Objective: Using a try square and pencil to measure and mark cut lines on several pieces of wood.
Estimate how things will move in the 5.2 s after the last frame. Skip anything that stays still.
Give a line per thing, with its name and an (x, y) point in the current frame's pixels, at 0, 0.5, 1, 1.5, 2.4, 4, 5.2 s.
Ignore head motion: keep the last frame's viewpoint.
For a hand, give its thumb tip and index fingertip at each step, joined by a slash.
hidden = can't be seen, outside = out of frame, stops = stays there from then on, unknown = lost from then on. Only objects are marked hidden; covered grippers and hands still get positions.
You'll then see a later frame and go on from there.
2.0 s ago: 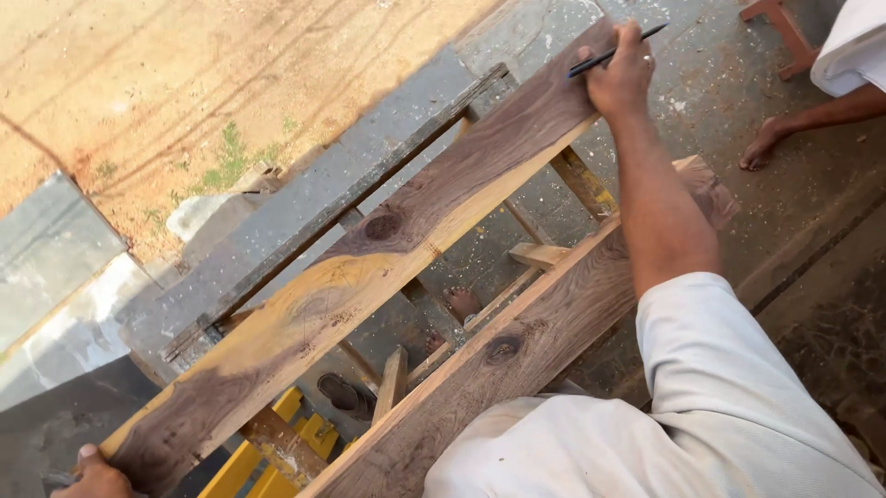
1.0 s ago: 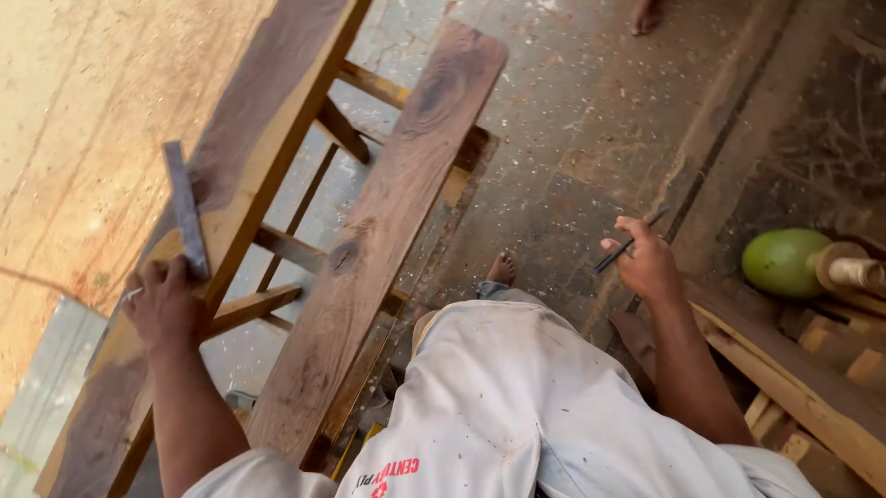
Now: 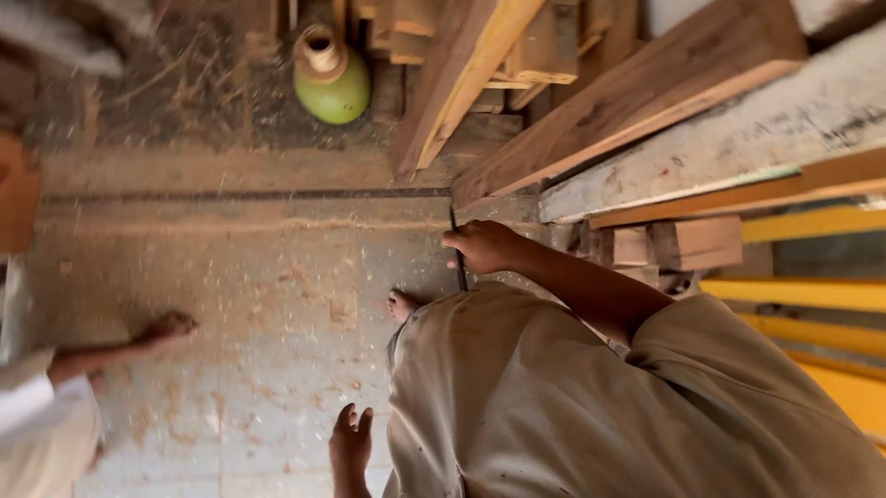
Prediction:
black pen with blue end: (457, 249) (695, 64) (657, 87) (609, 116) (526, 325) (579, 276) (354, 455)
thick brown plank with swirling grain: (630, 104) (613, 91) (558, 71) (496, 48) (418, 127) (530, 219) (407, 332)
left hand: (368, 407)/(350, 403) (336, 256)/(323, 243) (418, 186)/(412, 170) (508, 25)/outside (328, 72)/outside unknown
right hand: (449, 270)/(452, 249) (711, 73)/(723, 41) unknown

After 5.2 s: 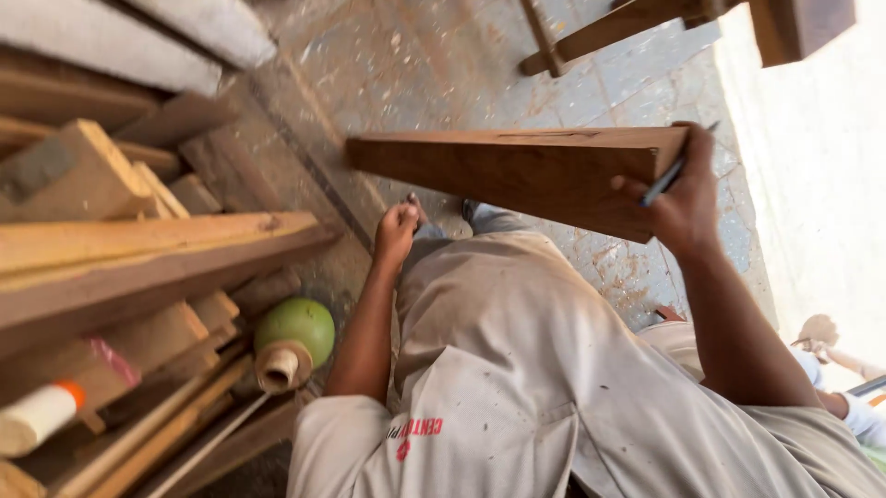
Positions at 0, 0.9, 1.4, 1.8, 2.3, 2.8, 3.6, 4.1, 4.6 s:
black pen with blue end: (674, 169) (617, 179) (591, 183) (638, 175) (768, 99) outside outside outside outside
thick brown plank with swirling grain: (519, 173) (623, 188) (412, 62) (486, 20) outside outside outside outside outside
left hand: (416, 211)/(415, 211) (598, 255)/(572, 148) outside outside outside outside outside outside outside
right hand: (612, 185)/(674, 132) (704, 242)/(732, 144) (596, 208)/(569, 145) (621, 215)/(629, 146) (724, 129)/(749, 68) outside outside outside outside

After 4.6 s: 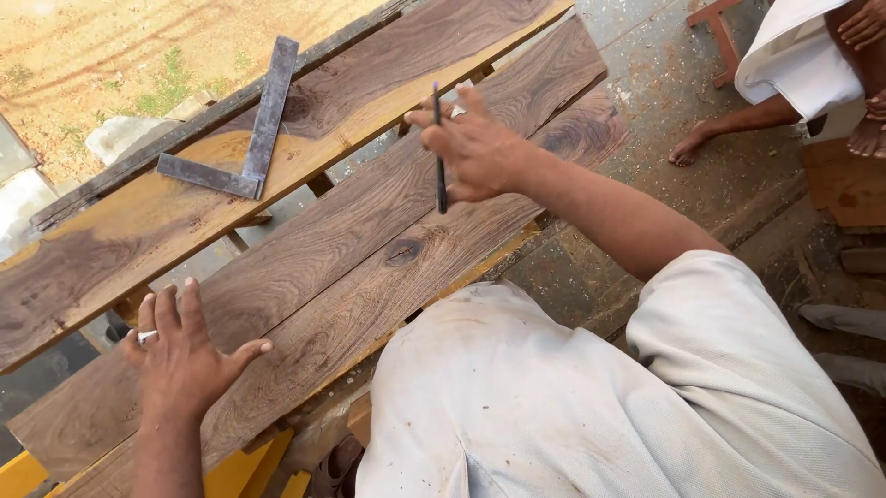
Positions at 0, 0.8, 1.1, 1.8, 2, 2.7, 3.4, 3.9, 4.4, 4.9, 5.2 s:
black pen with blue end: (439, 149) (601, 60) (598, 62) (627, 100) (608, 134) (671, 74) (629, 59) (603, 36) (623, 66) (623, 67) (614, 71)
brown plank with dark knots: (367, 290) (380, 244) (372, 250) (370, 289) (369, 284) (399, 277) stops
thick brown plank with swirling grain: (312, 249) (342, 228) (334, 227) (334, 239) (336, 235) (435, 166) (416, 178) stops
left hand: (269, 343)/(189, 283) (290, 258)/(221, 252) (294, 261)/(224, 256) (278, 280)/(215, 271) (281, 277)/(213, 268) (487, 187)/(436, 166) stops
right hand: (437, 190)/(434, 140) (585, 58)/(598, 52) (582, 61)/(600, 60) (614, 89)/(609, 94) (597, 131)/(609, 110) (662, 58)/(645, 67) (620, 42)/(599, 57) (588, 28)/(569, 44) (609, 52)/(592, 61) (606, 53)/(592, 65) (607, 62)/(586, 70)

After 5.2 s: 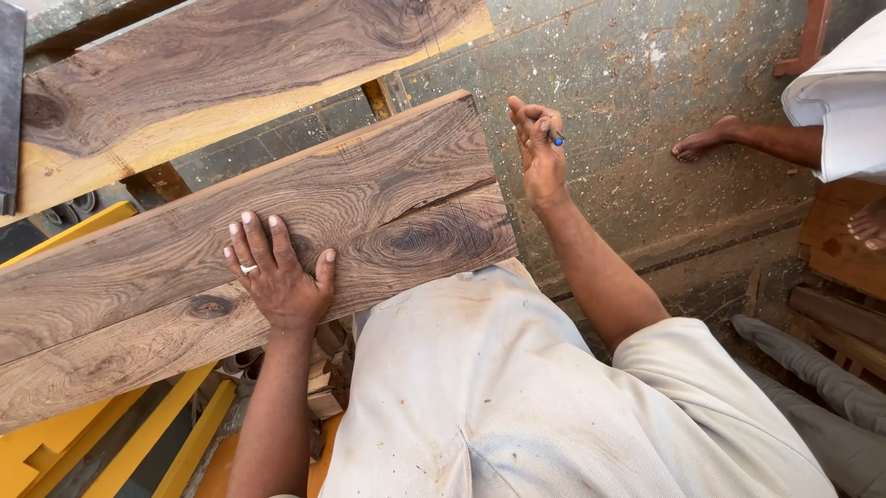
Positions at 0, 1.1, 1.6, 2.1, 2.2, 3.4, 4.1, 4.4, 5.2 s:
black pen with blue end: (551, 134) (471, 225) (96, 290) (83, 275) (90, 278) (100, 319) (121, 320) (411, 221) (117, 408)
thick brown plank with swirling grain: (228, 238) (230, 210) (220, 182) (197, 149) (201, 150) (159, 242) (226, 209) (197, 187) (197, 187)
left hand: (330, 251)/(274, 220) (318, 278)/(259, 237) (229, 369)/(155, 328) (231, 352)/(176, 318) (233, 362)/(167, 320) outside outside outside (115, 401)/(125, 361)
right hand: (542, 123)/(522, 115) (431, 231)/(470, 193) (91, 307)/(90, 280) (88, 295)/(67, 266) (94, 296)/(66, 268) (91, 309)/(85, 295) (99, 327)/(112, 300) (378, 214)/(397, 199) outside

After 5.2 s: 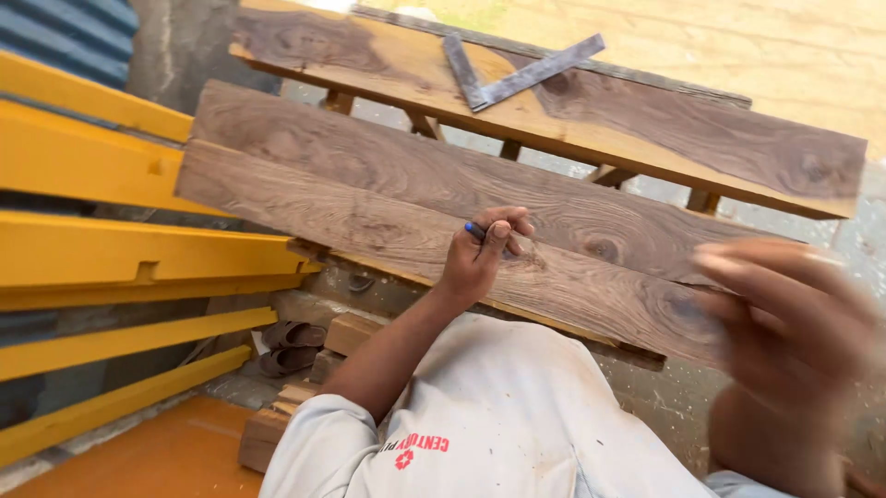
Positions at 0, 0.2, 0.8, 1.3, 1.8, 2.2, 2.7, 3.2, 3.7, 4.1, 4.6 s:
black pen with blue end: (485, 237) (420, 220) (320, 208) (331, 214) (332, 210) (331, 210) (329, 210) (322, 205) (362, 210) (375, 219) (372, 194)
thick brown plank with swirling grain: (478, 194) (478, 194) (478, 194) (478, 194) (478, 194) (478, 194) (478, 194) (478, 194) (461, 196) (461, 192) (461, 211)
short silver marking pen: hidden hidden (472, 194) (419, 169) (454, 178) (426, 161) (491, 197) (770, 248) hidden hidden hidden
left hand: (510, 228)/(526, 213) (437, 213)/(441, 201) (326, 215)/(312, 190) (337, 222)/(321, 194) (338, 221)/(321, 195) (337, 222)/(319, 193) (335, 221)/(319, 193) (335, 220)/(318, 196) (376, 232)/(356, 209) (390, 238)/(360, 204) (383, 198)/(363, 177)
right hand: (641, 286)/(654, 247) (668, 290)/(668, 248) (466, 190)/(461, 182) (410, 172)/(410, 171) (432, 183)/(437, 181) (410, 166)/(411, 166) (475, 194)/(475, 195) (748, 233)/(756, 224) (803, 235)/(783, 250) (821, 237)/(819, 237) (872, 230)/(870, 214)

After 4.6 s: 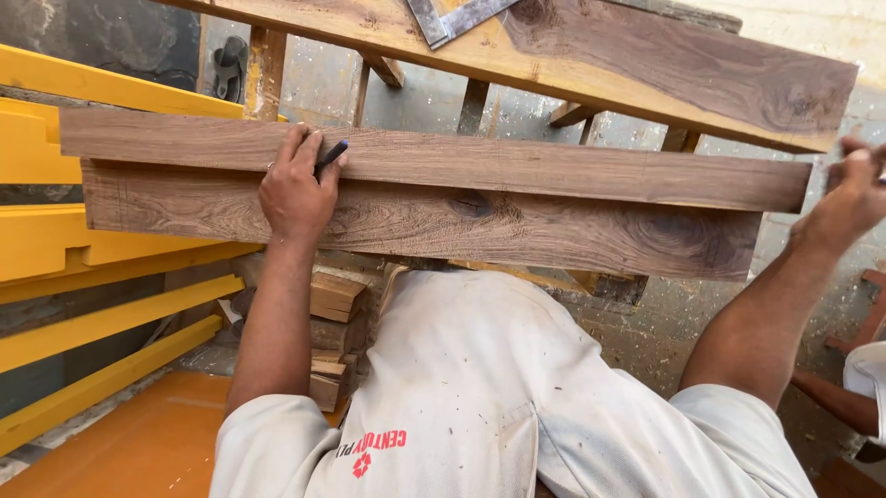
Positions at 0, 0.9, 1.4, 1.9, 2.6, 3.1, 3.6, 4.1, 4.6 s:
black pen with blue end: (328, 158) (317, 179) (315, 184) (292, 147) (306, 212) (293, 209) (300, 203) (299, 149) (326, 134)
thick brown plank with swirling grain: (429, 159) (438, 148) (438, 152) (427, 157) (457, 206) (430, 224) (419, 222) (480, 184) (471, 169)
short silver marking pen: hidden (356, 156) (484, 179) (590, 132) hidden hidden hidden (575, 176) (564, 155)
left hand: (342, 162)/(315, 138) (308, 181)/(301, 144) (311, 179)/(302, 147) (310, 199)/(279, 127) (329, 222)/(281, 164) (315, 215)/(277, 163) (318, 207)/(278, 155) (337, 160)/(298, 161) (359, 135)/(325, 138)
right hand: (857, 168)/(856, 151) (344, 154)/(348, 151) (472, 175)/(473, 172) (546, 211)/(575, 141) (562, 238)/(583, 212) (556, 248)/(572, 210) (550, 236)/(571, 190) (546, 182)/(569, 158) (526, 155)/(561, 148)

